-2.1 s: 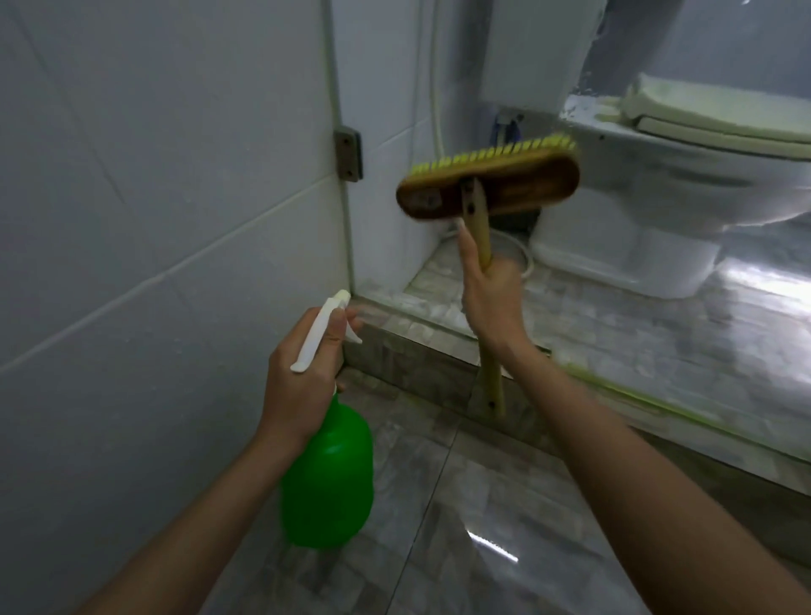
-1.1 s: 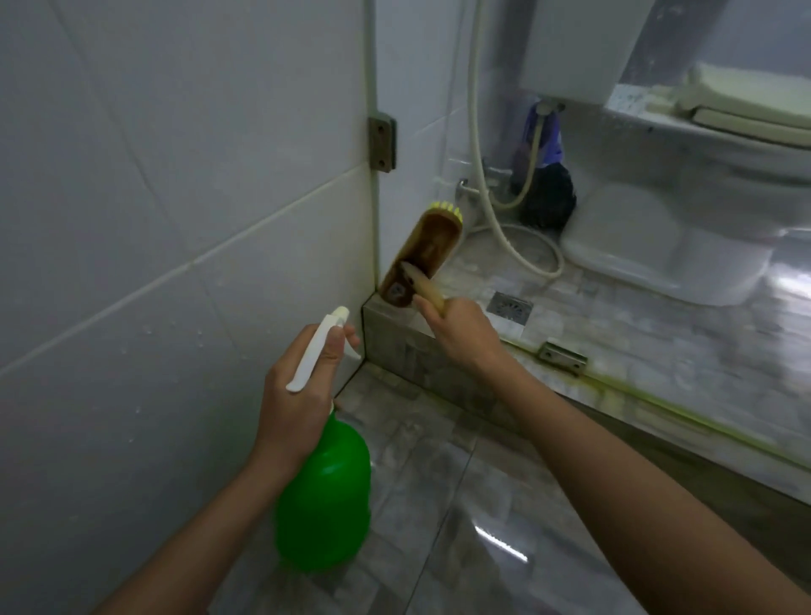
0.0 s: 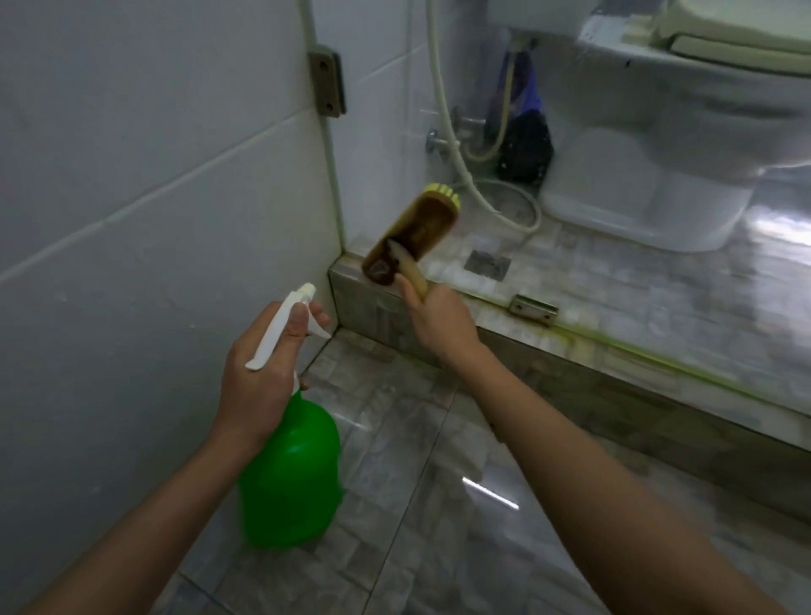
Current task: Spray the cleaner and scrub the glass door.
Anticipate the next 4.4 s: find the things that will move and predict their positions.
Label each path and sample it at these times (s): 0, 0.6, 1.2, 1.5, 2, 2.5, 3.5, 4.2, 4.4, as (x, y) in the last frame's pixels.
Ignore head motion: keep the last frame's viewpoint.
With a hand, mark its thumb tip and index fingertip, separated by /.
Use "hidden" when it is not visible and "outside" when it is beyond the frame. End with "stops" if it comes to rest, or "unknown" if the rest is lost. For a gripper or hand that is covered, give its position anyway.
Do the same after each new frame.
green spray bottle: (291, 451) (398, 453) (464, 467) (486, 462) (515, 460) (514, 449) (448, 438) (283, 449) (281, 444)
wooden scrub brush with yellow bristles: (409, 264) (538, 295) outside (671, 343) (730, 363) outside outside (469, 276) (369, 241)
left hand: (295, 305)/(324, 310) (421, 307)/(450, 313) (489, 323)/(520, 339) (527, 325)/(549, 337) (560, 323)/(580, 335) (542, 318)/(572, 334) (462, 299)/(502, 312) (288, 312)/(320, 310) (275, 310)/(310, 309)
right hand: (398, 278)/(418, 314) (536, 316)/(577, 341) outside (664, 367)/(713, 402) (723, 384)/(754, 422) outside (788, 413)/(778, 446) (457, 291)/(479, 321) (367, 255)/(396, 277)

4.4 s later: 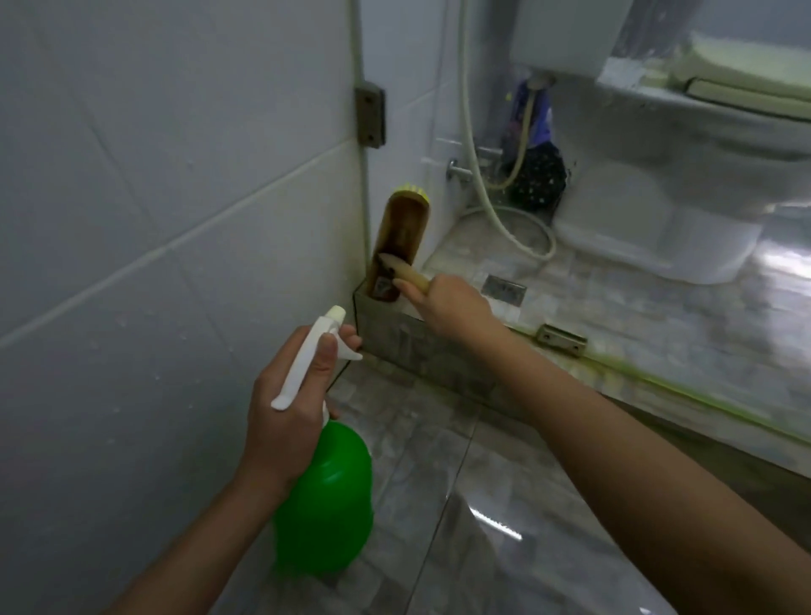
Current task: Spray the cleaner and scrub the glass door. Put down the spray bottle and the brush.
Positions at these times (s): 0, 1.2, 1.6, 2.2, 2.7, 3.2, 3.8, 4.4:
green spray bottle: (326, 477) (350, 443) (451, 442) (679, 441) outside outside outside outside
wooden scrub brush with yellow bristles: (400, 268) (584, 200) outside outside outside outside outside (809, 431)
left hand: (322, 338)/(354, 337) (336, 282)/(378, 285) (404, 246)/(455, 248) (607, 173)/(648, 194) (746, 212)/(750, 228) (779, 262)/(758, 275) (745, 306)/(723, 312) (623, 420)/(564, 359)
right hand: (399, 281)/(426, 304) (546, 210)/(551, 269) (685, 9)/(664, 126) outside outside outside outside (757, 424)/(766, 486)

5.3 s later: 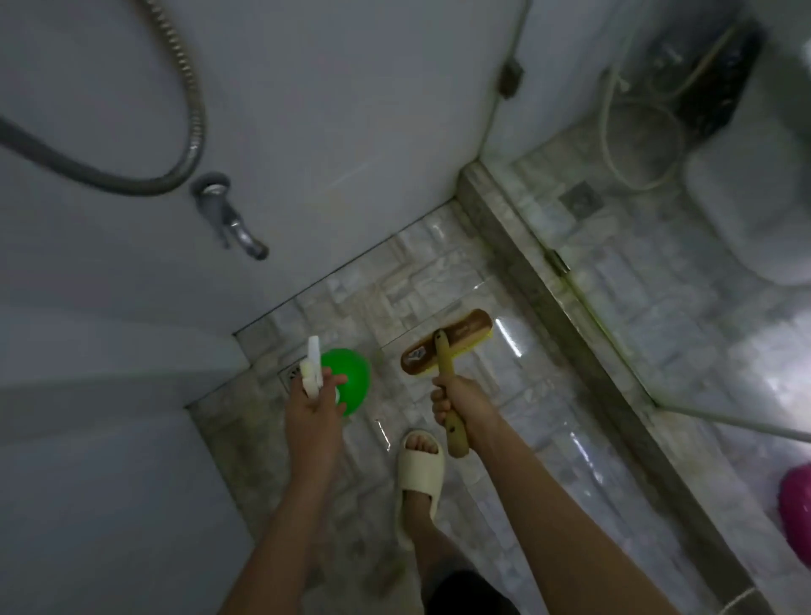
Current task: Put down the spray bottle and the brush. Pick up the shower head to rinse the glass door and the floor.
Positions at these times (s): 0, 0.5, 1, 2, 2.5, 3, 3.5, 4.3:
green spray bottle: (340, 378) outside outside outside outside outside hidden hidden
wooden scrub brush with yellow bristles: (445, 359) (356, 587) outside outside outside outside hidden hidden
left hand: (328, 371)/(333, 370) outside outside outside outside outside unknown
right hand: (435, 384)/(439, 384) (378, 538)/(365, 541) outside outside outside outside unknown

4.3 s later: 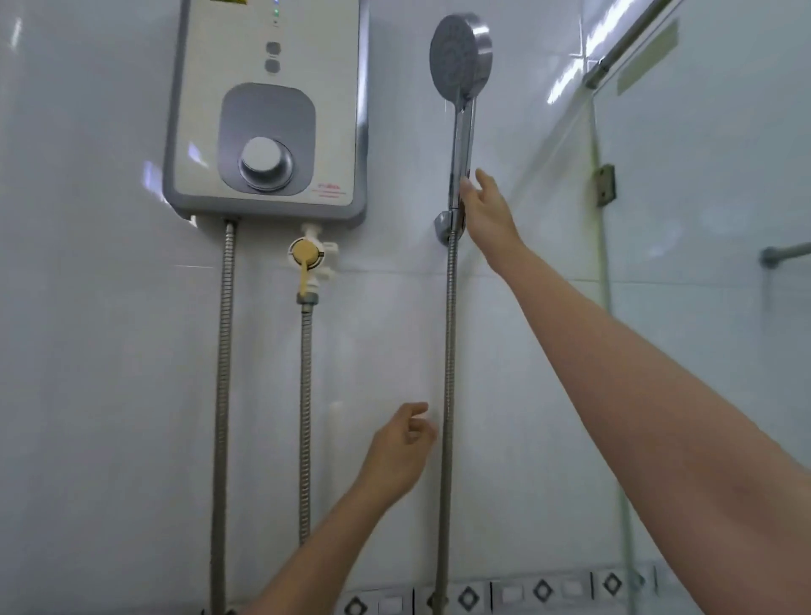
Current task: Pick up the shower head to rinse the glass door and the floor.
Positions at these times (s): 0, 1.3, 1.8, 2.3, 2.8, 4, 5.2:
chrome shower head: (461, 101) (501, 573) outside outside outside outside (611, 69)
flexible metal shower hose: (447, 444) outside outside outside outside (547, 605) (502, 350)
left hand: (432, 419)/(430, 406) outside outside outside outside outside (509, 346)/(519, 353)
right hand: (463, 183)/(468, 181) outside outside outside outside outside (633, 113)/(637, 142)

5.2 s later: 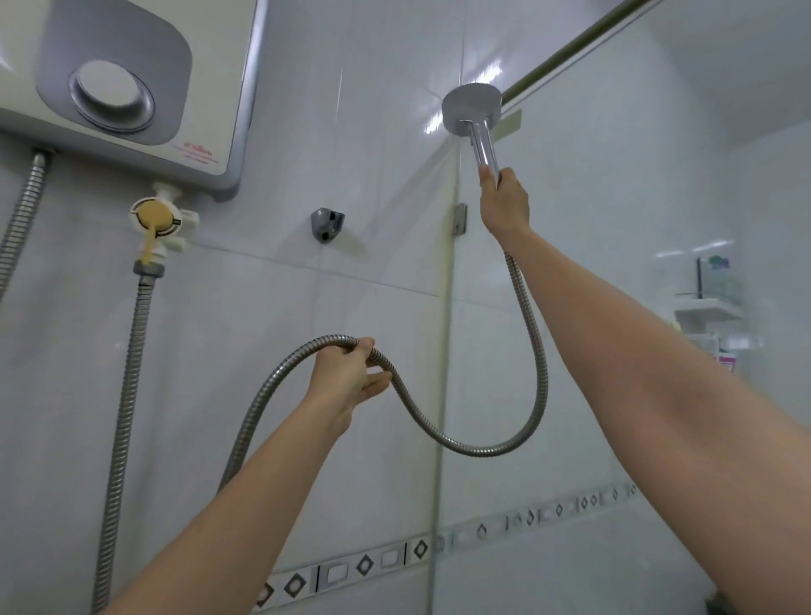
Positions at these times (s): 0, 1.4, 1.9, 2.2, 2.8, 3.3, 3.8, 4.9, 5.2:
chrome shower head: (478, 127) outside outside outside hidden hidden outside (636, 448) (554, 481)
flexible metal shower hose: (361, 346) outside outside outside hidden hidden hidden outside outside
left hand: (369, 343)/(376, 351) outside outside outside unknown
right hand: (488, 168)/(487, 191) outside outside outside unknown

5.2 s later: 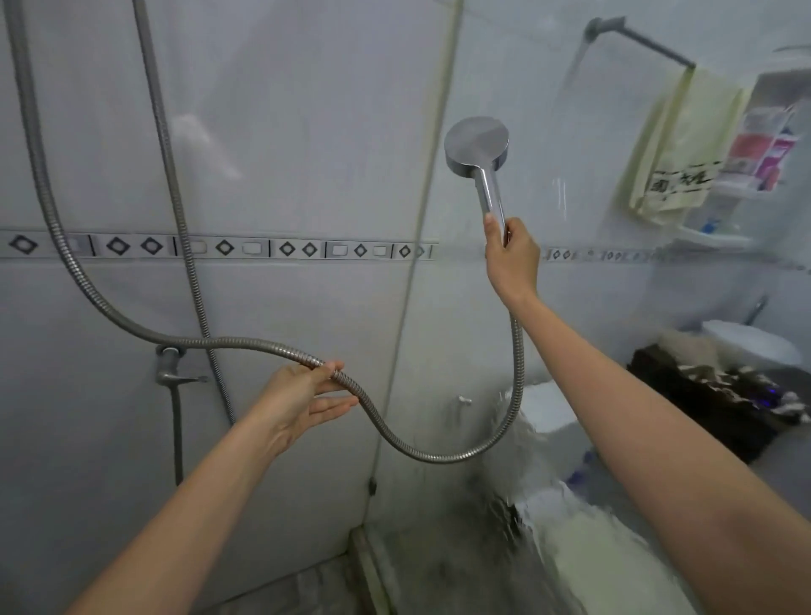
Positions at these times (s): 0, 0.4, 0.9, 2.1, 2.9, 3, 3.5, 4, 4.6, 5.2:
chrome shower head: (483, 172) (442, 209) (426, 277) outside outside outside outside outside outside outside
flexible metal shower hose: (323, 368) (305, 393) (307, 469) outside outside outside outside outside outside outside
left hand: (336, 365)/(347, 368) (320, 392)/(330, 394) (321, 466)/(324, 466) outside outside outside outside outside outside outside
right hand: (489, 216)/(497, 245) (449, 245)/(453, 272) (433, 313)/(436, 334) outside outside outside outside outside outside outside

